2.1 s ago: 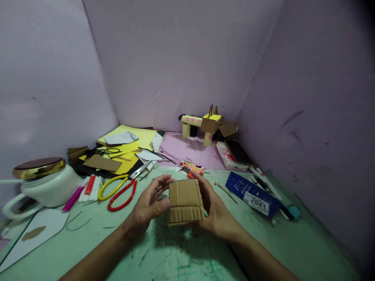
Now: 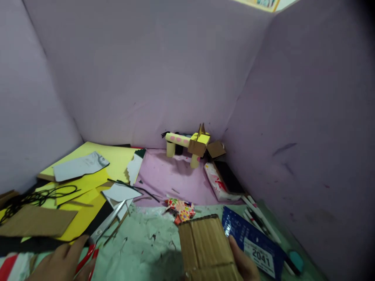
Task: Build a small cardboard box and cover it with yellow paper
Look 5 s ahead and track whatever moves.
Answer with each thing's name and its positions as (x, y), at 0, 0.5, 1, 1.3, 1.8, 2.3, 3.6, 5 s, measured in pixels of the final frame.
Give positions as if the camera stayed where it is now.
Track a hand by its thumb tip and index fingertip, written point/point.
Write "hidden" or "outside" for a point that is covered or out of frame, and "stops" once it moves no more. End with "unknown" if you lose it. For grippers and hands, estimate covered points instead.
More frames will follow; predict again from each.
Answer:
small brown cardboard box: (206, 250) (207, 242) (196, 267) outside outside outside outside outside
right hand: (228, 237)/(198, 223) (215, 233)/(190, 226) (206, 246)/(179, 250) (221, 260)/(185, 262) (209, 264)/(185, 266) (207, 273)/(186, 275) outside outside

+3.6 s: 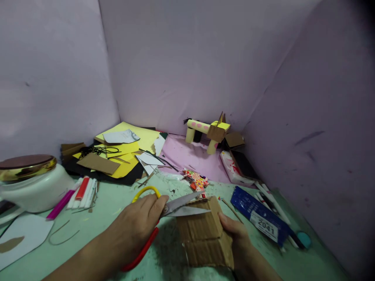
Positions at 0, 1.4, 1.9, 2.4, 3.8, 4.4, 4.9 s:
small brown cardboard box: (205, 233) (200, 238) (200, 236) (197, 230) (182, 223) (187, 226) (217, 197)
scissors with red and yellow handles: (162, 212) (163, 216) (162, 219) (150, 203) (150, 199) (156, 206) (160, 215)
left hand: (151, 213)/(168, 198) (153, 216)/(167, 203) (151, 220)/(167, 207) (154, 206)/(162, 195) (170, 207)/(161, 188) (164, 201)/(187, 204) (161, 219)/(170, 201)
right hand: (218, 217)/(194, 212) (212, 225)/(191, 210) (212, 223)/(192, 212) (210, 233)/(190, 200) (181, 248)/(208, 197) (217, 280)/(193, 183) (241, 218)/(215, 180)

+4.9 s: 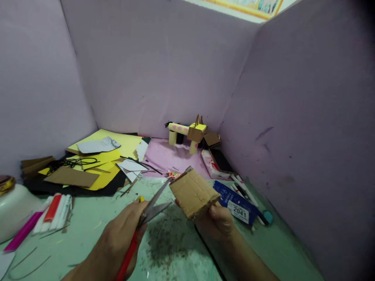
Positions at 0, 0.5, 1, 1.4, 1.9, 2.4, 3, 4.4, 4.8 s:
small brown cardboard box: (194, 194) (184, 193) (183, 193) (184, 193) (184, 193) (184, 194) (182, 198) hidden (180, 201)
scissors with red and yellow handles: (142, 220) (156, 222) stops
left hand: (143, 224)/(152, 205) (143, 233)/(159, 207) (142, 229)/(160, 208) (138, 229)/(157, 211) (141, 228)/(158, 217) (139, 227)/(155, 218) (145, 224)/(157, 215) stops
right hand: (212, 208)/(193, 178) (194, 209)/(187, 179) (191, 209)/(186, 177) (191, 210)/(186, 179) (192, 210)/(186, 181) (191, 211)/(188, 180) (189, 220)/(189, 181) unknown

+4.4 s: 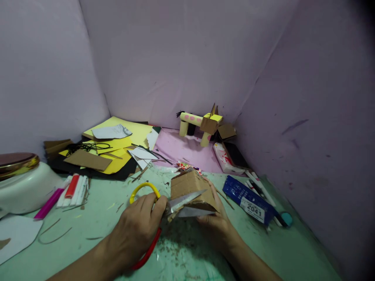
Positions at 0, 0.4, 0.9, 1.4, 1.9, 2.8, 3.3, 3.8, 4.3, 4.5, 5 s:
small brown cardboard box: hidden (192, 192) (191, 192) (193, 191) (191, 190) (188, 192) (188, 195) (189, 207) (191, 200) (191, 194) (176, 206)
scissors with red and yellow handles: (165, 210) (164, 210) (163, 211) (143, 195) (164, 208) (164, 209) (151, 195) (134, 180) (134, 184) (134, 185) (128, 188)
left hand: (157, 208)/(166, 201) (157, 209)/(165, 202) (155, 209)/(164, 205) (145, 194)/(150, 194) (153, 207)/(167, 198) (152, 210)/(165, 203) (147, 197)/(151, 198) (132, 183)/(132, 185) (134, 189)/(134, 181) (144, 185)/(141, 169) (165, 228)/(166, 182)

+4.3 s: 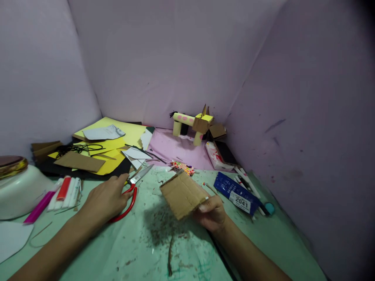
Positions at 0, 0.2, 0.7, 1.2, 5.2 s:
small brown cardboard box: (183, 195) (183, 190) (170, 201) (169, 203) (186, 217)
scissors with red and yellow handles: (129, 184) (129, 184) (123, 187) (123, 187) (147, 202)
left hand: (129, 188)/(128, 181) (139, 184)/(136, 169) (160, 223)/(160, 180) (161, 223)/(157, 175) (134, 206)/(152, 195)
right hand: (201, 211)/(183, 178) (200, 208)/(183, 176) (175, 228)/(176, 180) (195, 207)/(181, 176) (192, 233)/(187, 187)

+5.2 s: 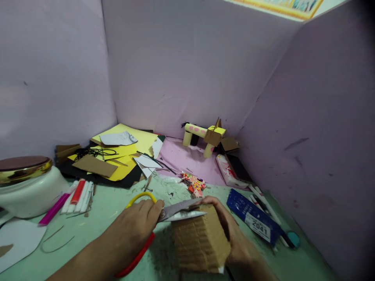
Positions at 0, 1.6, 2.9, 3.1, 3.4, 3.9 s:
small brown cardboard box: (201, 238) (192, 220) (185, 219) (185, 219) (183, 222) (170, 217)
scissors with red and yellow handles: (159, 215) hidden (151, 199) stops
right hand: (208, 259)/(201, 203) (195, 240)/(202, 193) (193, 233)/(194, 191) (193, 238)/(193, 193) (189, 250)/(190, 196) (198, 262)/(197, 190)

